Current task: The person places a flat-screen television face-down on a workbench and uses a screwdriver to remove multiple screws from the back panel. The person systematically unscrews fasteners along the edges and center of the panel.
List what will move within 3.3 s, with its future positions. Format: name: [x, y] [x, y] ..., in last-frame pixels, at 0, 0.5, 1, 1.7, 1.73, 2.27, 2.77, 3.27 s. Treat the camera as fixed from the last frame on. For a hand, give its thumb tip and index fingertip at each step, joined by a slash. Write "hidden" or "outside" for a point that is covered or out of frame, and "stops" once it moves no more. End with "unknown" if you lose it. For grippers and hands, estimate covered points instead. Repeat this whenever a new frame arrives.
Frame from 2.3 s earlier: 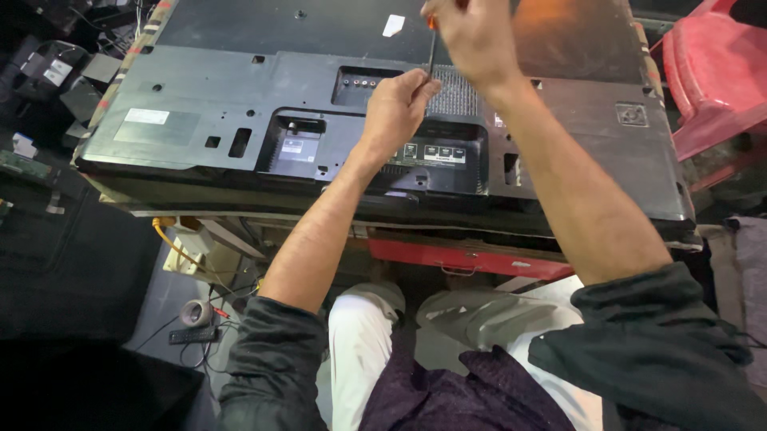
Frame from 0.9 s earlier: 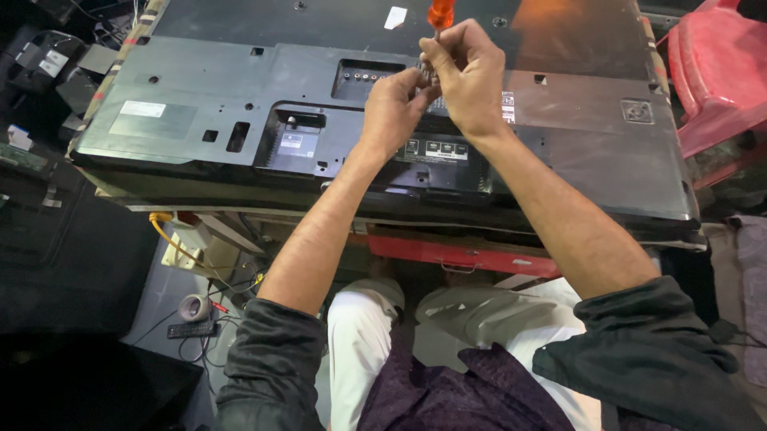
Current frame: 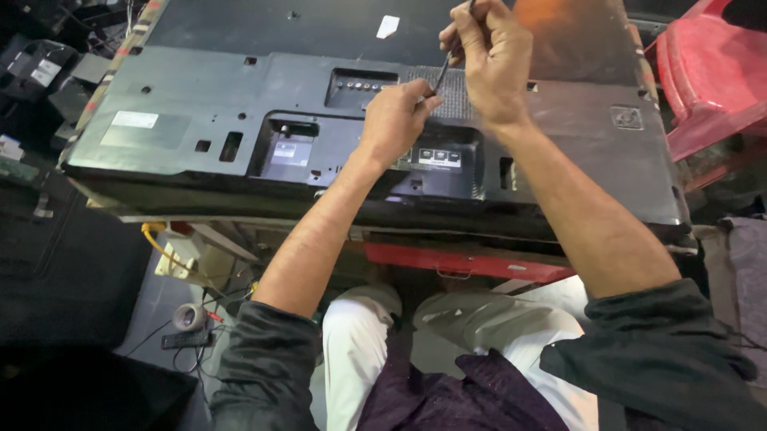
orange-handled screwdriver: [470, 10] outside [507, 2] [509, 4] [509, 4] outside [338, 15] [316, 15]
left hand: [440, 98]/[431, 97] [454, 28]/[458, 49] [488, 47]/[486, 46] [486, 60]/[485, 55] [486, 60]/[485, 56] [476, 54]/[471, 52] [323, 98]/[320, 96] [315, 96]/[314, 92]
right hand: [459, 10]/[452, 24] outside outside/[487, 4] [481, 5]/[477, 20] [481, 5]/[477, 19] outside [305, 12]/outside [271, 3]/[289, 6]

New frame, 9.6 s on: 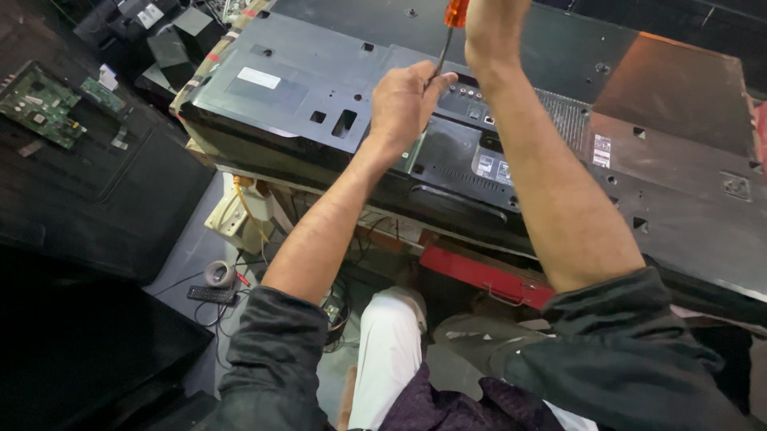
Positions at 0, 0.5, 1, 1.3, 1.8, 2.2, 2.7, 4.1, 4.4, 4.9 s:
orange-handled screwdriver: [453, 25] [457, 24] [455, 19] [461, 19] [456, 22] [463, 19] outside [325, 42] stops
left hand: [451, 76]/[433, 90] [451, 75]/[434, 89] [450, 73]/[434, 87] [449, 78]/[437, 83] [441, 82]/[438, 78] [438, 109]/[421, 96] [428, 107]/[418, 101] [326, 106]/[320, 103] stops

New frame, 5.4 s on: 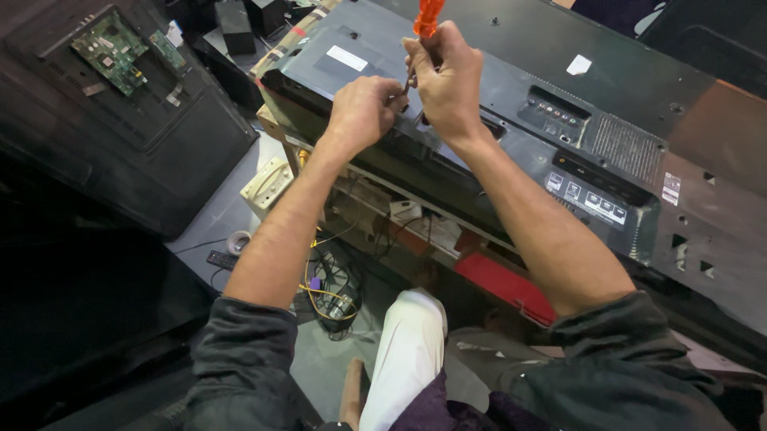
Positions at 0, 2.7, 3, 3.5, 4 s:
left hand: [404, 97]/[402, 94] [427, 67]/[412, 77] [427, 69]/[407, 80] [423, 75]/[399, 85] [416, 78]/[402, 86]
right hand: [406, 40]/[417, 49] outside outside outside [394, 35]/[411, 41]

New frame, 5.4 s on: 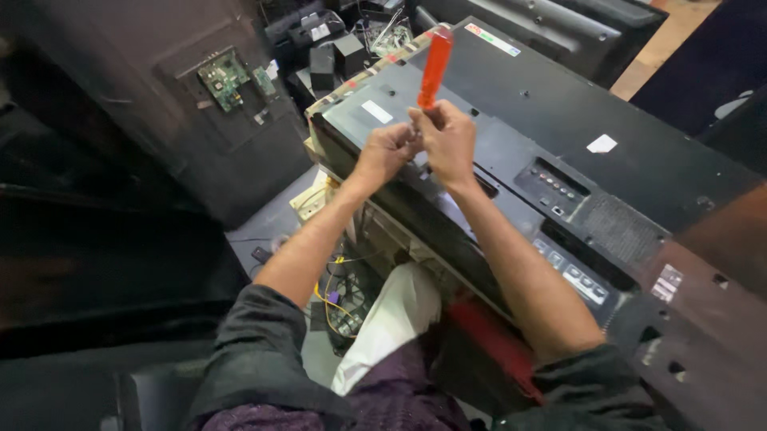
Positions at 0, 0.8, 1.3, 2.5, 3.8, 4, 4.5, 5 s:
orange-handled screwdriver: [425, 105] [451, 107] [439, 106] [386, 9] [351, 41] [351, 39] [347, 40] [354, 39]
left hand: [426, 138]/[418, 139] [439, 145]/[428, 141] [428, 147]/[418, 149] [330, 75]/[336, 92] [350, 91]/[352, 92] stops
right hand: [414, 110]/[418, 113] [421, 103]/[430, 112] [419, 105]/[423, 110] outside [319, 28]/[338, 31] [315, 25]/[334, 23] [316, 29]/[335, 24] [327, 30]/[343, 25]

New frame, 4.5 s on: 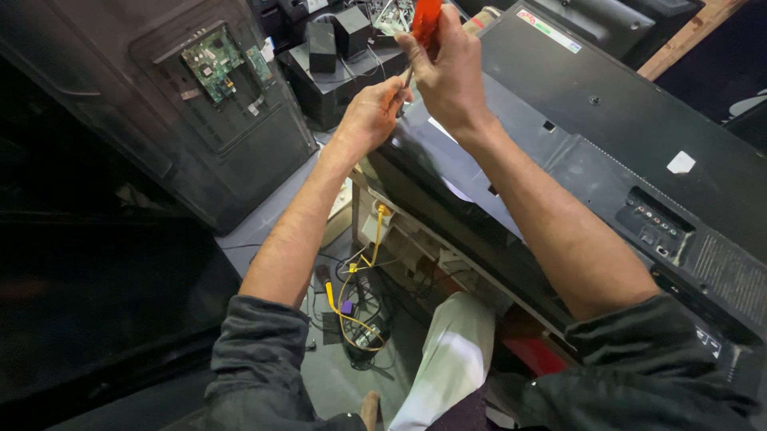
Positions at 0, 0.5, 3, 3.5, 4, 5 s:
orange-handled screwdriver: [421, 40] [428, 38] [403, 51] [411, 51] [404, 50] [407, 47]
left hand: [406, 93]/[409, 92] [403, 97]/[408, 95] [414, 78]/[404, 82] [416, 79]/[402, 88] [413, 83]/[399, 94] [402, 97]/[397, 94]
right hand: [395, 28]/[421, 23] [405, 29]/[427, 24] [398, 21]/[417, 22] [419, 0]/[421, 12] [388, 0]/[399, 12] [392, 46]/[392, 50]

